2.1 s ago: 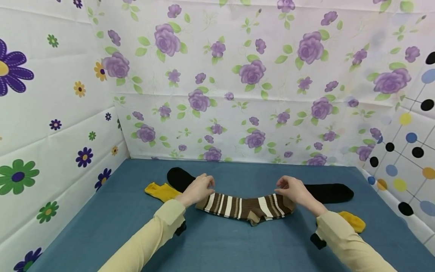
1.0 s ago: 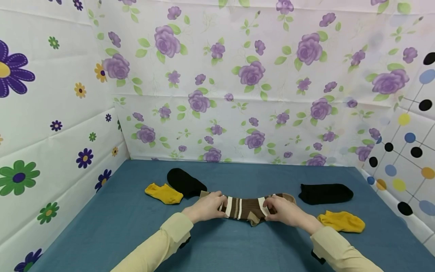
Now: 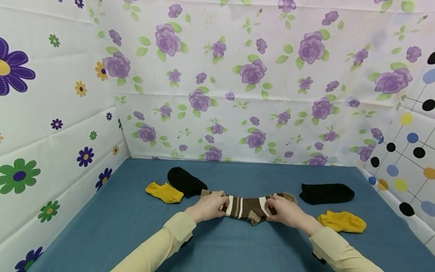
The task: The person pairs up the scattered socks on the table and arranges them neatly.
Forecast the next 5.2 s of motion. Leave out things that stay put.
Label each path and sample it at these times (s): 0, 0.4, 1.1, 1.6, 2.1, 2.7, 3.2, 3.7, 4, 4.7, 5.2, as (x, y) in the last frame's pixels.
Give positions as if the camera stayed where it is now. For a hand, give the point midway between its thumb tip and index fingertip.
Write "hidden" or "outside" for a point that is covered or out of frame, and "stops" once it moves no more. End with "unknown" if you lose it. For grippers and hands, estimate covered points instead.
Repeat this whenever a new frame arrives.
brown striped pair of socks: (249, 208) (249, 208) (249, 204) (251, 199) (253, 196) (252, 191) (251, 187) (248, 183) (245, 180) (241, 177) (241, 176)
left hand: (223, 209) (223, 209) (223, 203) (226, 198) (227, 195) (226, 192) (225, 188) (221, 185) (219, 183) (217, 178) (217, 179)
right hand: (262, 213) (263, 212) (264, 208) (267, 202) (269, 199) (268, 194) (267, 189) (262, 186) (260, 183) (256, 180) (255, 180)

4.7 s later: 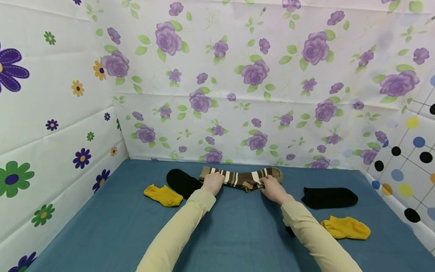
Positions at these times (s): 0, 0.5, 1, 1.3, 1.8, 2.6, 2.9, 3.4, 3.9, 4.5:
left hand: (218, 181) (218, 181) (217, 183) (218, 182) (218, 181) (216, 176) (219, 173) (225, 173) (236, 183) (258, 194)
right hand: (257, 183) (256, 183) (256, 183) (256, 184) (256, 184) (259, 183) (261, 180) (265, 182) (278, 190) (300, 199)

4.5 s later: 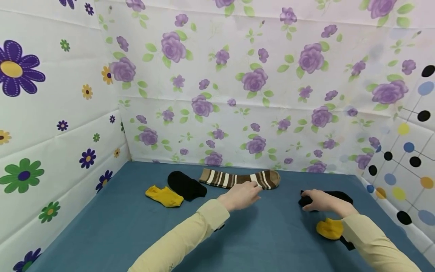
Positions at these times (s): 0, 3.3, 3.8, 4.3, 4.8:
yellow ankle sock: (332, 229) (330, 224) (325, 221) (317, 218) (312, 216)
left hand: (257, 195) (314, 222) (307, 219) (297, 215) (289, 213)

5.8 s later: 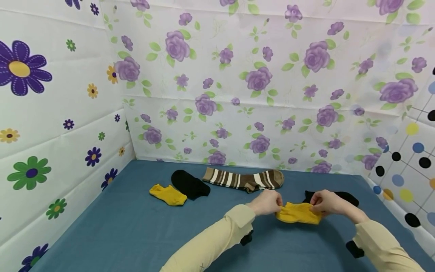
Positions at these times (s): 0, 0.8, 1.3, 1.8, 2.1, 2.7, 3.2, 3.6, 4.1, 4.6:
yellow ankle sock: (299, 213) (286, 211) (277, 209) (268, 208) (262, 209) (253, 211) (249, 214) stops
left hand: (277, 207) (263, 204) (256, 202) (247, 200) (242, 201) (233, 203) (229, 205) (229, 207) (229, 204) (220, 196)
right hand: (306, 206) (293, 204) (286, 202) (277, 201) (271, 202) (262, 203) (258, 206) (258, 209) (258, 208) (257, 199)

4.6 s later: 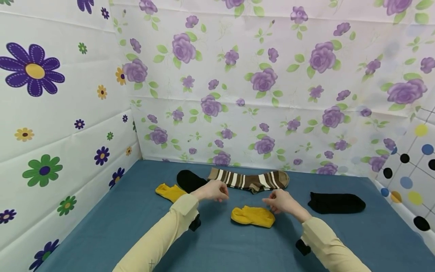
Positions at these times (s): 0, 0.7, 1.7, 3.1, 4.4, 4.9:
left hand: (225, 195) (211, 186) (189, 180) (164, 183) (162, 187) (161, 188)
right hand: (262, 200) (250, 193) (228, 192) (199, 195) (188, 196) (184, 198)

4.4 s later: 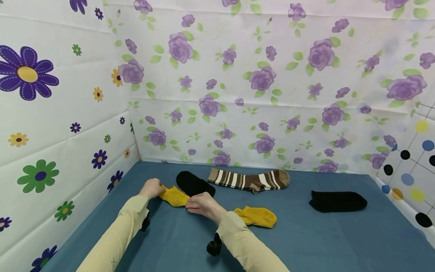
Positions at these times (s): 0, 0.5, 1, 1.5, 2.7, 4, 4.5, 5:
yellow ankle sock: (174, 196) (173, 199) (174, 198) (178, 197) (189, 196) (202, 193) (209, 194) (214, 194)
left hand: (161, 189) (161, 190) (160, 190) (160, 189) (170, 190) (183, 188) (190, 188) (195, 189)
right hand: (188, 198) (184, 200) (183, 200) (189, 196) (202, 191) (218, 187) (224, 187) (230, 186)

